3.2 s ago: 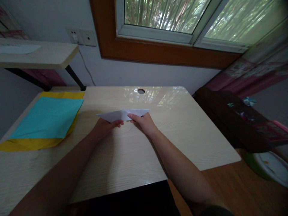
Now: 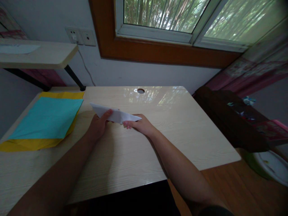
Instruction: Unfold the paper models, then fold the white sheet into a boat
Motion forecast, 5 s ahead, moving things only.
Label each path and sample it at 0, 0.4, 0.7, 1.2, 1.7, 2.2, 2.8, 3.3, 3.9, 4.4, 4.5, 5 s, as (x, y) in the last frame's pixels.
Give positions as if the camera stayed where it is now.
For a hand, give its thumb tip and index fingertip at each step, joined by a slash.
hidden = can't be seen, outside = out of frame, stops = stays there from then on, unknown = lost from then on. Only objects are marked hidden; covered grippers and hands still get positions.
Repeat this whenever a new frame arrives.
white folded paper boat: (117, 116) (117, 116) (117, 117) (118, 116) (119, 113) (118, 114) (121, 112) (115, 108) (121, 111) stops
left hand: (112, 110)/(114, 111) (106, 106)/(110, 107) (97, 102)/(105, 104) (93, 102)/(102, 104) (106, 106)/(111, 106) (113, 110)/(111, 112) (116, 112)/(115, 117) (111, 109)/(111, 113) (116, 112)/(116, 117) stops
right hand: (124, 124)/(126, 126) (126, 122)/(127, 125) (125, 122)/(126, 125) (125, 121)/(127, 125) (128, 117)/(130, 124) (127, 118)/(129, 124) (134, 109)/(135, 115) (126, 120)/(123, 109) (131, 113)/(126, 105) (140, 106)/(136, 98) (141, 106)/(138, 97) (133, 110)/(131, 112)

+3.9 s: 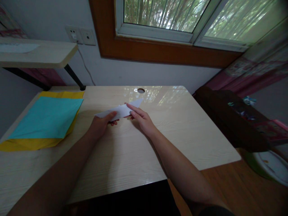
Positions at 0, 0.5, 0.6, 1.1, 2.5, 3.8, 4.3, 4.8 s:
left hand: (116, 112)/(116, 116) (116, 112)/(117, 117) (116, 112)/(116, 117) (116, 113)/(116, 118) (101, 103)/(108, 105) (116, 113)/(117, 110) (116, 114)/(115, 112) (112, 109)/(113, 108)
right hand: (131, 113)/(126, 105) (140, 106)/(136, 98) (141, 106)/(138, 97) (133, 110)/(131, 112) (128, 116)/(131, 122) stops

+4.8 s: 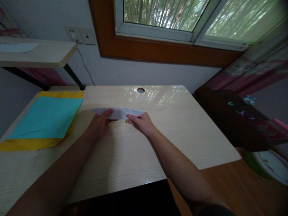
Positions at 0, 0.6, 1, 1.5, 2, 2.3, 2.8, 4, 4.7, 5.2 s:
left hand: (112, 109)/(112, 108) (110, 107)/(110, 107) (115, 111)/(114, 110) (116, 113)/(113, 113) (115, 113)/(112, 114) (115, 113)/(113, 110) (117, 114)/(115, 112) (110, 107)/(111, 109) (99, 103)/(103, 104) (115, 112)/(117, 115)
right hand: (128, 116)/(130, 123) (128, 116)/(130, 119) (129, 114)/(132, 117) (128, 115)/(133, 115) (128, 115)/(135, 116) (128, 115)/(134, 116) (128, 116)/(132, 117) (131, 111)/(132, 113) stops

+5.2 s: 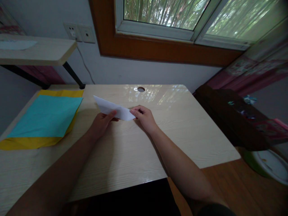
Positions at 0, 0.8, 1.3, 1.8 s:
left hand: (115, 111)/(117, 114) (112, 107)/(115, 109) (107, 104)/(111, 107) (107, 105)/(110, 108)
right hand: (131, 111)/(131, 112) (125, 121)/(126, 123) stops

